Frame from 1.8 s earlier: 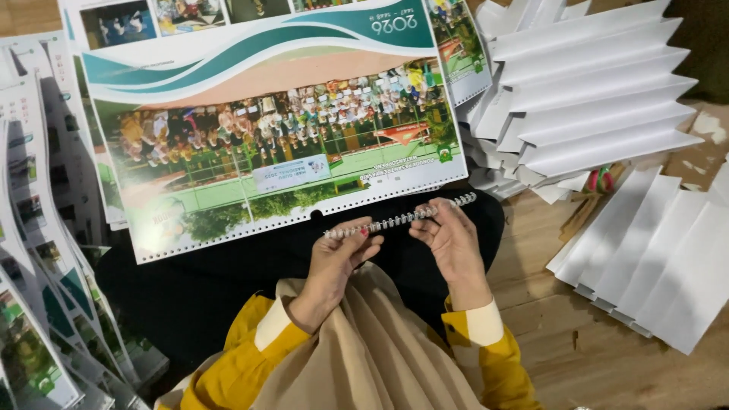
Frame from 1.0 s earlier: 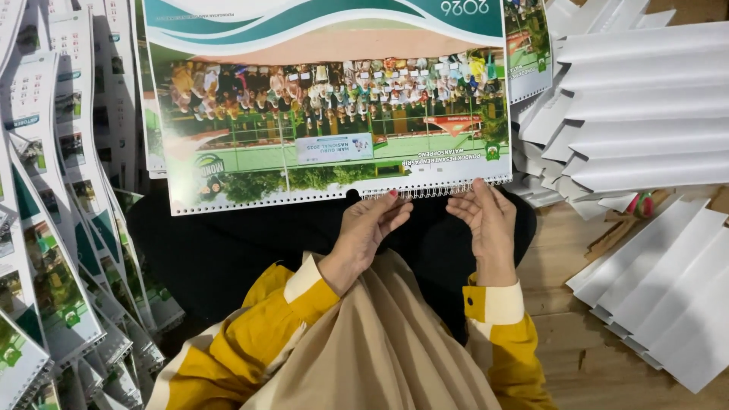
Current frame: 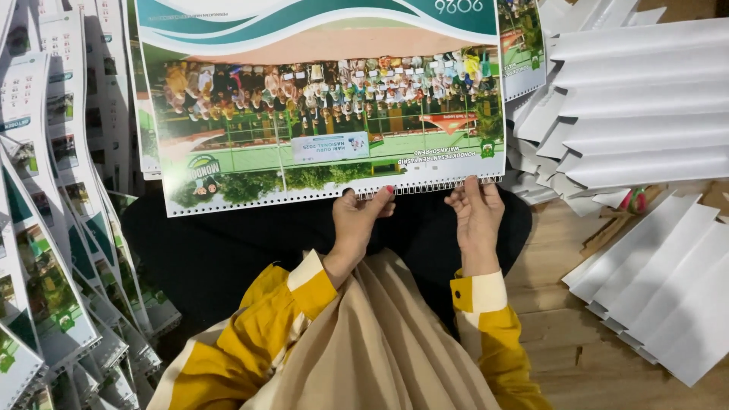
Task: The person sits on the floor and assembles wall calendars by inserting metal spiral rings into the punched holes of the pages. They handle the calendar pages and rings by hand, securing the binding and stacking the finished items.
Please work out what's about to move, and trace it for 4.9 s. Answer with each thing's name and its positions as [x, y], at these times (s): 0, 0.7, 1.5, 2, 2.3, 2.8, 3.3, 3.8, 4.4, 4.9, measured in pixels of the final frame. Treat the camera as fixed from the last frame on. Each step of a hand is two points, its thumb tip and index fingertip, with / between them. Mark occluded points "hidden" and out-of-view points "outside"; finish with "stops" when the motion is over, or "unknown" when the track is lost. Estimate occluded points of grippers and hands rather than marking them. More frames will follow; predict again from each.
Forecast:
2026 wall calendar: [321, 77] [319, 76] [312, 72] [316, 66] [315, 63] [317, 57] [324, 73] stops
metal spiral binding strip: hidden hidden hidden hidden hidden hidden [583, 178] [309, 215] [269, 218] [254, 210]
accordion-folded white paper: [647, 105] [647, 105] [655, 137] outside [719, 293] [673, 275] stops
left hand: [389, 191]/[380, 199] [394, 184]/[374, 198] [391, 201]/[394, 204] [385, 202]/[390, 197] [387, 202]/[392, 197] [374, 206]/[380, 203] [441, 235]/[453, 192] [300, 217]/[301, 195] [250, 225]/[248, 203] [235, 210]/[241, 211]
right hand: [470, 179]/[470, 178] [479, 175]/[477, 173] [653, 195]/[690, 196] [706, 339]/outside [699, 236]/[698, 236] [664, 149]/[660, 151] [594, 171]/[595, 172] [395, 211]/[385, 211] [326, 210]/[315, 206] [305, 207]/[306, 213]

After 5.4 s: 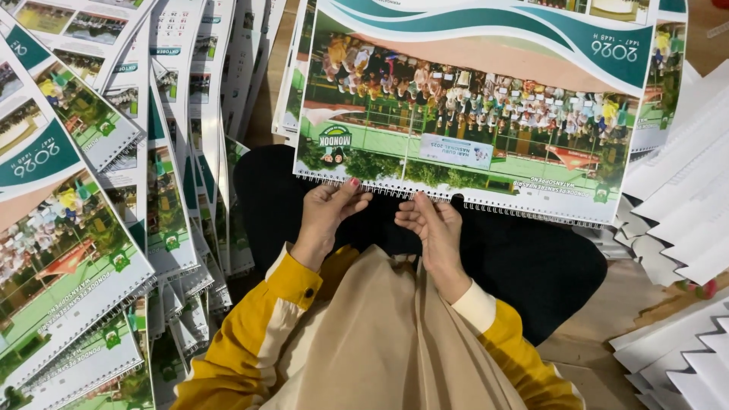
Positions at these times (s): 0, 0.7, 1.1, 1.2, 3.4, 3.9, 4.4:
2026 wall calendar: [476, 85] [475, 84] [475, 83] [474, 83] hidden hidden outside
left hand: [355, 178]/[351, 191] [319, 172]/[320, 183] stops
right hand: [420, 194]/[421, 206] [427, 194]/[431, 205] [430, 193]/[434, 208] [430, 194]/[435, 209] [475, 241]/[476, 231] [582, 214]/[582, 208] [581, 194]/[598, 177]

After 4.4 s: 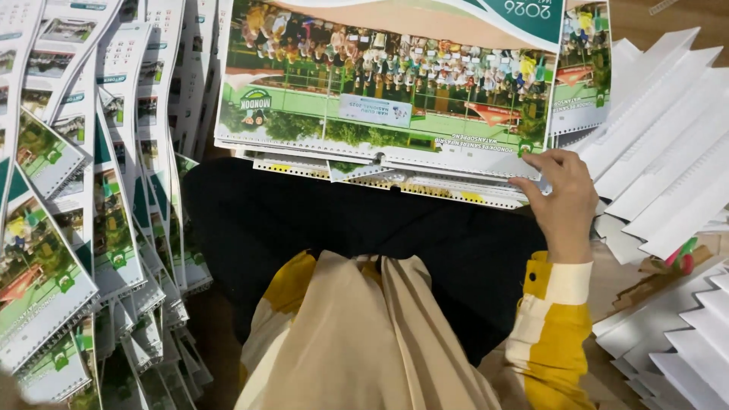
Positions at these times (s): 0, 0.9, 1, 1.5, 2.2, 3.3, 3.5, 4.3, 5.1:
2026 wall calendar page set: [390, 68] [395, 60] [394, 60] [392, 51] [391, 47] [393, 46] [395, 44] [395, 37] outside
left hand: [139, 108]/[142, 27] [429, 168]/[445, 151] [429, 171]/[441, 153] [426, 114]/[484, 96] [442, 167]/[450, 151] [444, 163]/[450, 154] [457, 140]/[461, 133] [444, 110]/[466, 104] outside/[320, 15]
right hand: [513, 177]/[525, 158] [529, 174]/[547, 164] [539, 168]/[554, 161] [547, 181]/[548, 170] [572, 173]/[570, 159] [545, 174]/[535, 177] [561, 178]/[538, 170] [542, 184]/[532, 169] [564, 191]/[531, 165]

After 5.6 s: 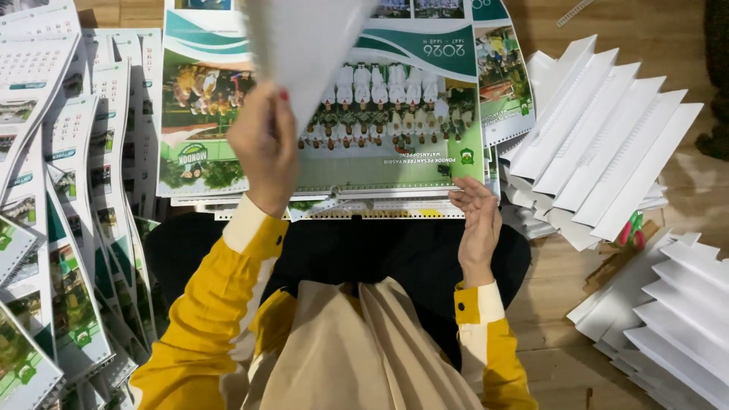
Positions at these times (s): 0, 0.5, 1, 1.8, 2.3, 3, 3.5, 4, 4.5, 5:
2026 wall calendar page set: [279, 51] [333, 84] [330, 82] [300, 47] [337, 116] [347, 161] [353, 156] [414, 31] [369, 71] [325, 143]
left hand: [289, 97]/[298, 107] [385, 173]/[417, 169] [390, 183]/[398, 169] [270, 44]/[232, 3] [378, 202]/[413, 185] [200, 237]/[190, 229] [227, 210]/[202, 181] unknown
right hand: [496, 197]/[467, 178] [495, 192]/[494, 177] [498, 186]/[500, 173] [485, 187]/[482, 173] [543, 185]/[492, 171] [488, 214]/[492, 193] [486, 200]/[486, 180] [601, 43]/[647, 33] [535, 99]/[589, 63] [474, 188]/[488, 159]

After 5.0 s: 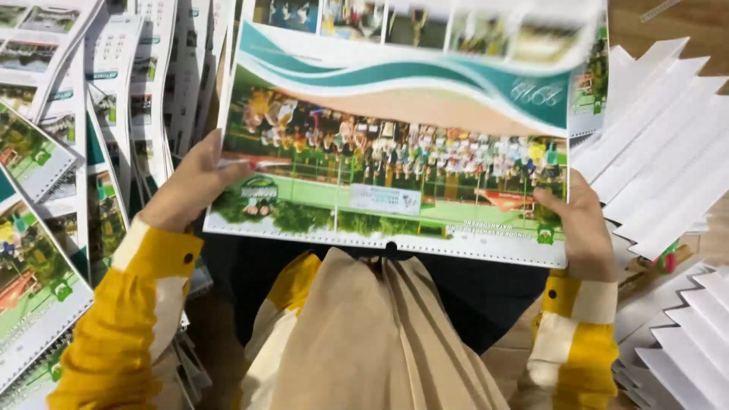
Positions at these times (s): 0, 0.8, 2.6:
2026 wall calendar page set: [399, 114] [406, 92] [449, 64]
left hand: [252, 165]/[216, 127] [252, 194]/[225, 146] unknown
right hand: [534, 188]/[552, 159] [513, 229]/[550, 181] [336, 206]/[323, 205]

